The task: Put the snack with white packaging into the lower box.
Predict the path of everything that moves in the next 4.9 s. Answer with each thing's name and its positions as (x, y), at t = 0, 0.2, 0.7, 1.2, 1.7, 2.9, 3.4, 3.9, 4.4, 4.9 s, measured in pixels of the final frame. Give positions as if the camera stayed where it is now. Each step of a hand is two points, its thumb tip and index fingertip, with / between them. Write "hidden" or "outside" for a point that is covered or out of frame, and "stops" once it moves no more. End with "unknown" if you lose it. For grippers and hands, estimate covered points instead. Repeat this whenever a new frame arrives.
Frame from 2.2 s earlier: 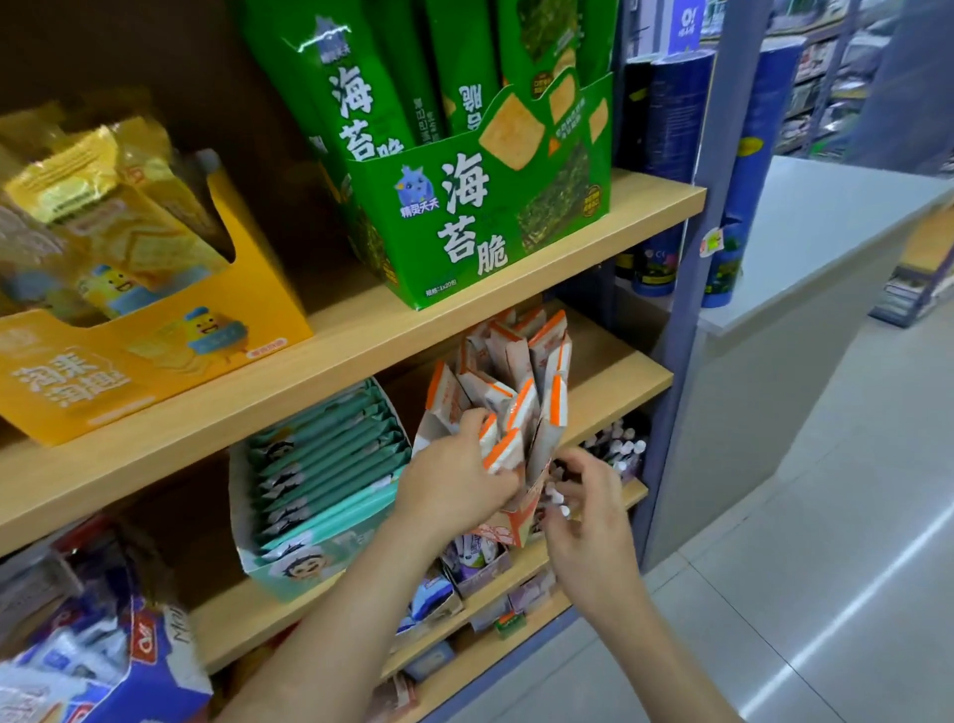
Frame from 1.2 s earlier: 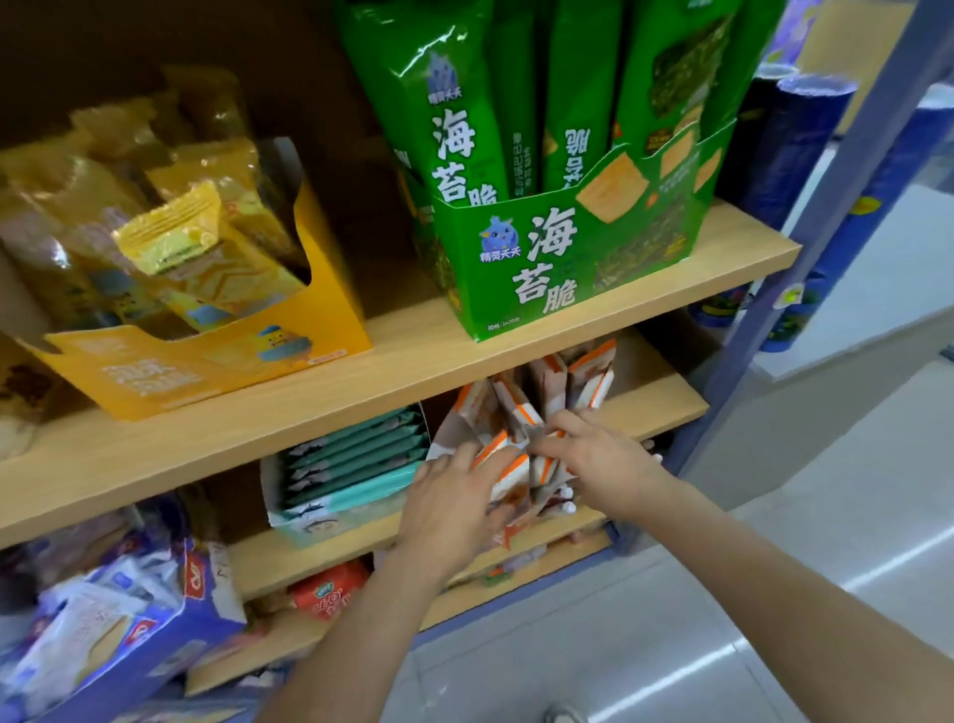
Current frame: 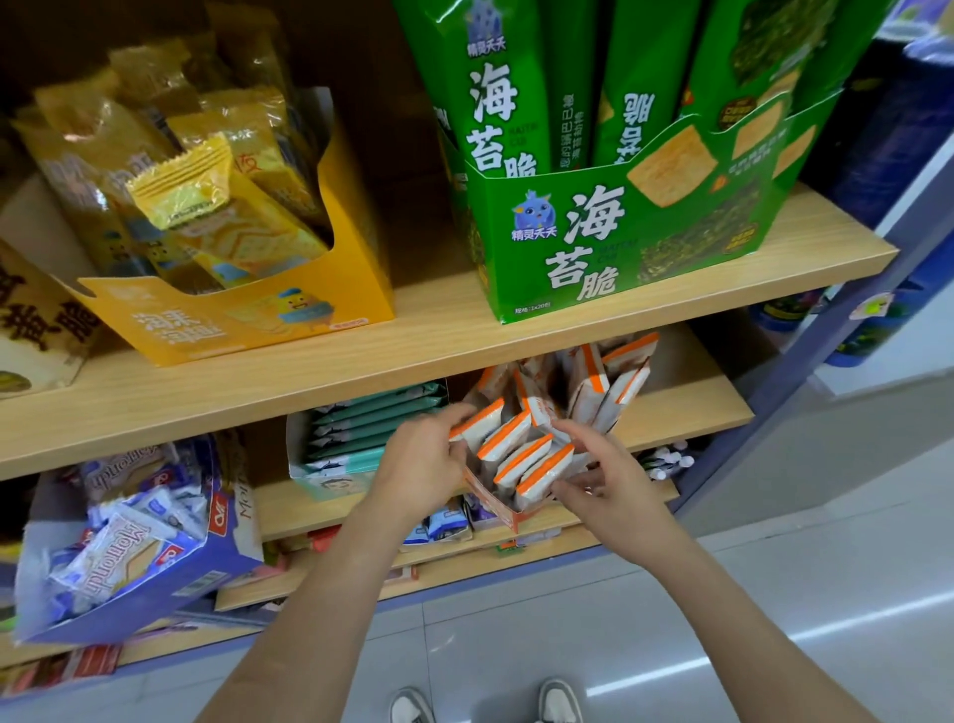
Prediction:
white snack packet with orange edge: (477, 426) (470, 422) (480, 488) (451, 462) (488, 423) hidden hidden hidden hidden hidden
white snack packet with orange edge: (622, 397) (622, 397) (622, 397) (622, 397) (622, 397) hidden (636, 391) (617, 403) (595, 449) (602, 439)
left hand: (458, 435)/(470, 401) (449, 419)/(456, 396) (439, 459)/(470, 450) (459, 473)/(441, 423) (490, 426)/(484, 401) (548, 452)/(539, 392) (601, 453)/(565, 386) (569, 429)/(546, 390) (572, 416)/(553, 377) (571, 445)/(551, 402)
right hand: (553, 479)/(550, 421) (547, 471)/(551, 422) (494, 514)/(476, 413) (453, 521)/(480, 436) (519, 504)/(543, 443) (578, 383)/(568, 382) (614, 401)/(629, 373) (593, 415)/(606, 379) (572, 480)/(576, 423) (590, 457)/(622, 394)

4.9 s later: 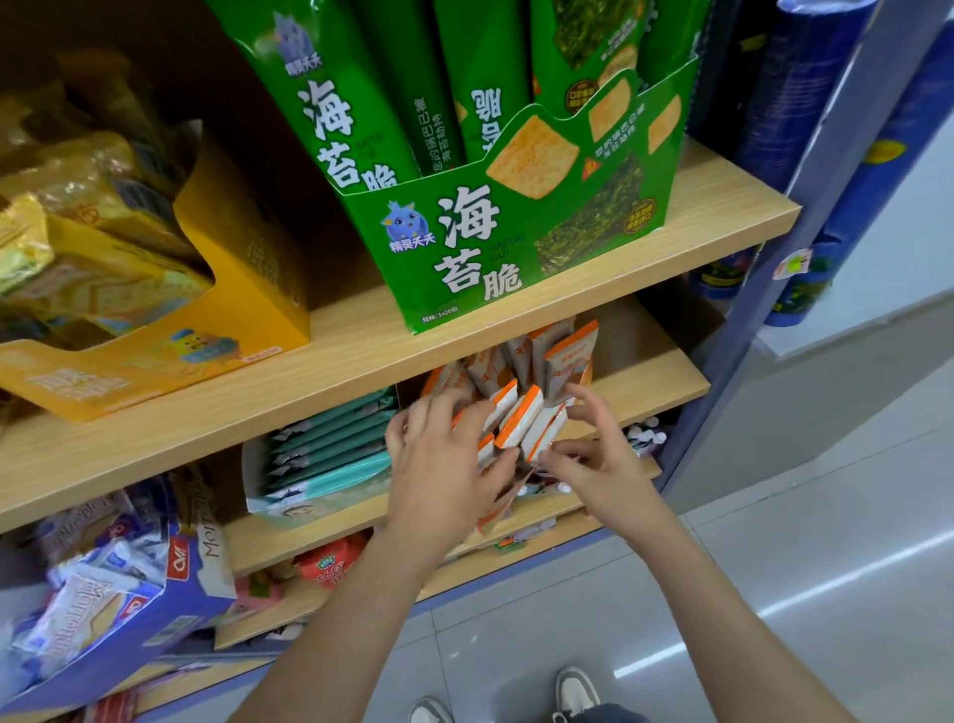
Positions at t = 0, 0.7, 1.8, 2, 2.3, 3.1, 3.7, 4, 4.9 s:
orange display box of white snack packets: (492, 422) (494, 425) (550, 393) (549, 386) (552, 388) (552, 388) (552, 388) (552, 388) (537, 395)
left hand: (512, 444)/(491, 403) (483, 518)/(480, 476) (580, 451)/(543, 363) (560, 430)/(567, 370) (556, 444)/(578, 385) (588, 436)/(575, 360) (529, 368)/(523, 378) (529, 380)/(531, 373) (540, 467)/(514, 398)
right hand: (535, 453)/(561, 385) (539, 461)/(543, 398) (600, 410)/(612, 335) (609, 406)/(601, 341) (611, 389)/(606, 331) (573, 470)/(561, 391) (557, 461)/(563, 396) (551, 454)/(555, 390) (604, 412)/(609, 349)

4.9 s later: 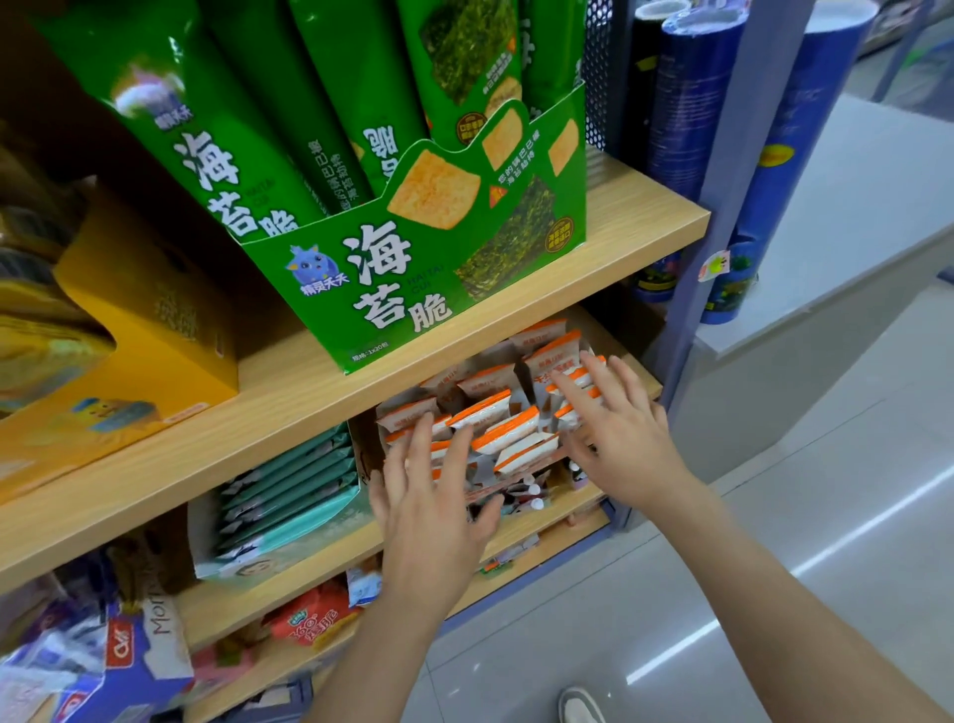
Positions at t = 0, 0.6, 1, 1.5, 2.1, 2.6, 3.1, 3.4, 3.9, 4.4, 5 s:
orange display box of white snack packets: (492, 417) (501, 414) (516, 389) (501, 381) stops
blue cardboard snack box: (86, 641) (86, 641) (86, 641) (86, 641) (84, 678) (107, 667) (71, 675) (63, 678) (55, 686) stops
blue and white biscuit packet: hidden hidden hidden outside outside outside outside (42, 713) outside (129, 626) (82, 650)
blue and white biscuit packet: hidden hidden hidden hidden outside outside outside outside outside outside (9, 658)
left hand: (499, 492)/(465, 424) (456, 480)/(404, 452) (461, 456)/(431, 431) (269, 603)/(278, 568) outside outside outside outside outside (115, 644)/(128, 617) outside
right hand: (558, 427)/(555, 364) (610, 392)/(598, 390) (614, 357)/(608, 357) (436, 500)/(420, 498) outside/(60, 675) (156, 661)/(149, 629) (78, 706)/(100, 627) outside/(90, 668) outside (127, 626)/(135, 609) (81, 640)/(72, 635)

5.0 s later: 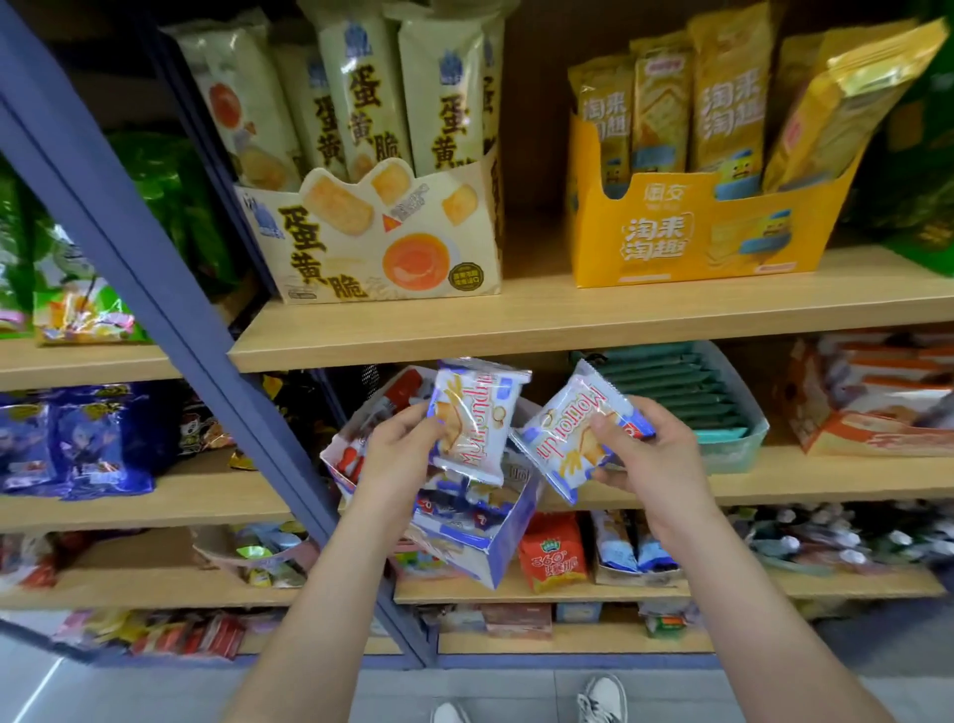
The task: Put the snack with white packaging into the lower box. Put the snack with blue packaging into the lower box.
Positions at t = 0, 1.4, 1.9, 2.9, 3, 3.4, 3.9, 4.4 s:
blue and white biscuit packet: (581, 428) (513, 449) (515, 445) (504, 458) (501, 458) (492, 458) (477, 454) (477, 452)
blue and white biscuit packet: (474, 420) (504, 442) (508, 440) (494, 457) (492, 457) (486, 458) (465, 454) (471, 454)
blue and white biscuit packet: hidden (464, 474) (463, 468) (460, 454) (458, 448) (457, 404) (441, 393) (437, 406)
left hand: (450, 431)/(469, 416) (446, 410)/(439, 406) (501, 402)/(488, 420) (456, 418)/(431, 433) (450, 419)/(427, 424) (460, 410)/(436, 419) (428, 403)/(422, 419) (425, 419)/(417, 435)
right hand: (594, 417)/(596, 408) (526, 436)/(493, 431) (480, 474)/(510, 378) (492, 480)/(508, 426) (492, 477)/(504, 422) (458, 480)/(489, 410) (448, 476)/(463, 418) (478, 460)/(473, 423)

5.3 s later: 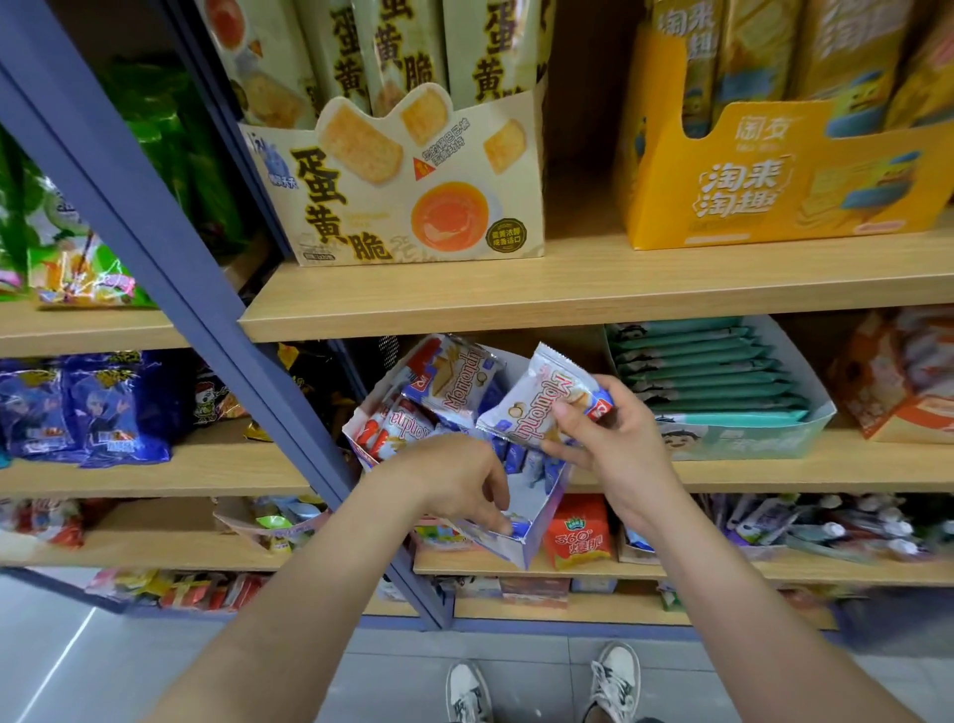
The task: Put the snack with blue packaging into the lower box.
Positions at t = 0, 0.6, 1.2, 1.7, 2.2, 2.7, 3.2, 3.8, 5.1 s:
blue and white biscuit packet: (547, 402) (529, 441) (516, 497) hidden hidden hidden hidden hidden hidden
blue and white biscuit packet: hidden (471, 452) (481, 454) (477, 478) (488, 465) (516, 475) (482, 486) (482, 486) hidden
left hand: (512, 527)/(508, 504) (460, 430)/(455, 444) (472, 423)/(478, 418) (482, 454)/(466, 461) (489, 445)/(516, 419) (518, 471)/(516, 450) (459, 483)/(427, 475) (454, 489)/(443, 440) (437, 435)/(419, 440)
right hand: (553, 407)/(559, 390) (541, 449)/(537, 423) (542, 477)/(496, 473) (500, 484)/(513, 482) (522, 498)/(545, 425) (530, 493)/(529, 430) (502, 491)/(499, 488) (507, 491)/(512, 465) (474, 484)/(482, 446)

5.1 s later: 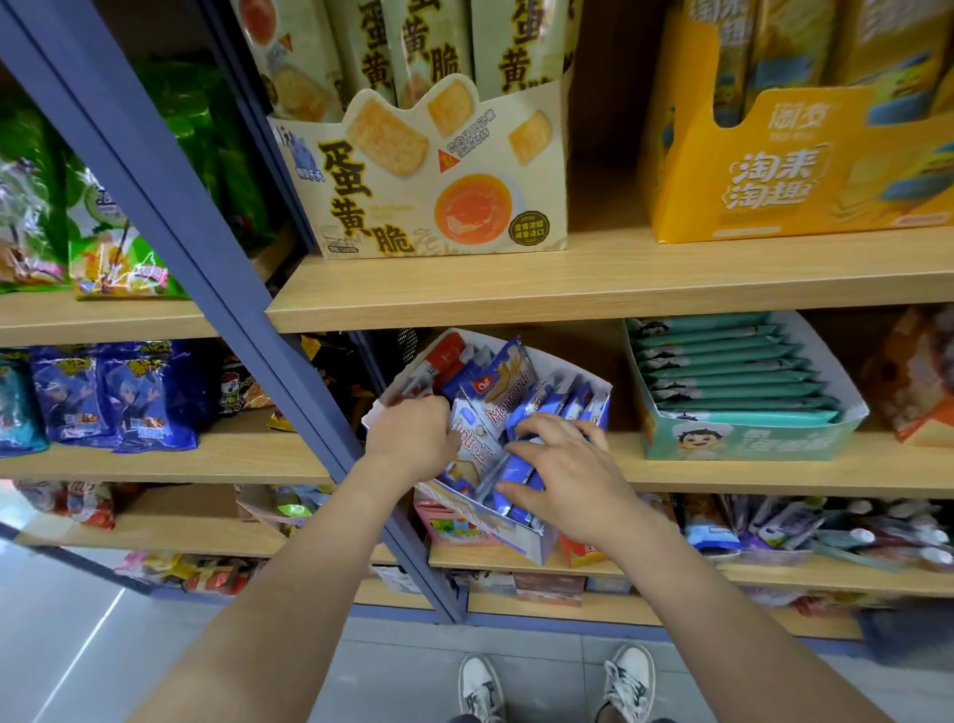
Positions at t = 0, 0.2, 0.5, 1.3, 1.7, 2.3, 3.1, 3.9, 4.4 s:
blue cardboard snack box: (489, 441) (489, 441) (489, 441) (489, 441) (489, 441) (495, 436) (478, 431) (464, 437) (462, 439)
blue and white biscuit packet: (473, 440) (484, 440) (492, 460) (486, 470) (486, 470) (486, 470) hidden hidden hidden
blue and white biscuit packet: (499, 383) (499, 383) (499, 383) (434, 391) (474, 437) (478, 445) (478, 445) (478, 445) hidden
dark blue biscuit packet: hidden hidden hidden (481, 384) (481, 384) (481, 384) (481, 384) (464, 407) (479, 412)
left hand: (456, 428)/(438, 433) (487, 452)/(467, 425) (492, 469)/(477, 481) (430, 393)/(407, 356) (475, 440)/(460, 450) (444, 456)/(437, 433) (486, 432)/(473, 409) (438, 553)/(472, 475) (485, 394)/(493, 396)
right hand: (492, 477)/(500, 440) (489, 486)/(494, 405) (493, 477)/(484, 420) (501, 458)/(492, 409) (497, 463)/(491, 443) (511, 486)/(501, 481) (500, 467)/(509, 432) (512, 417)/(510, 394) (522, 397)/(523, 385)

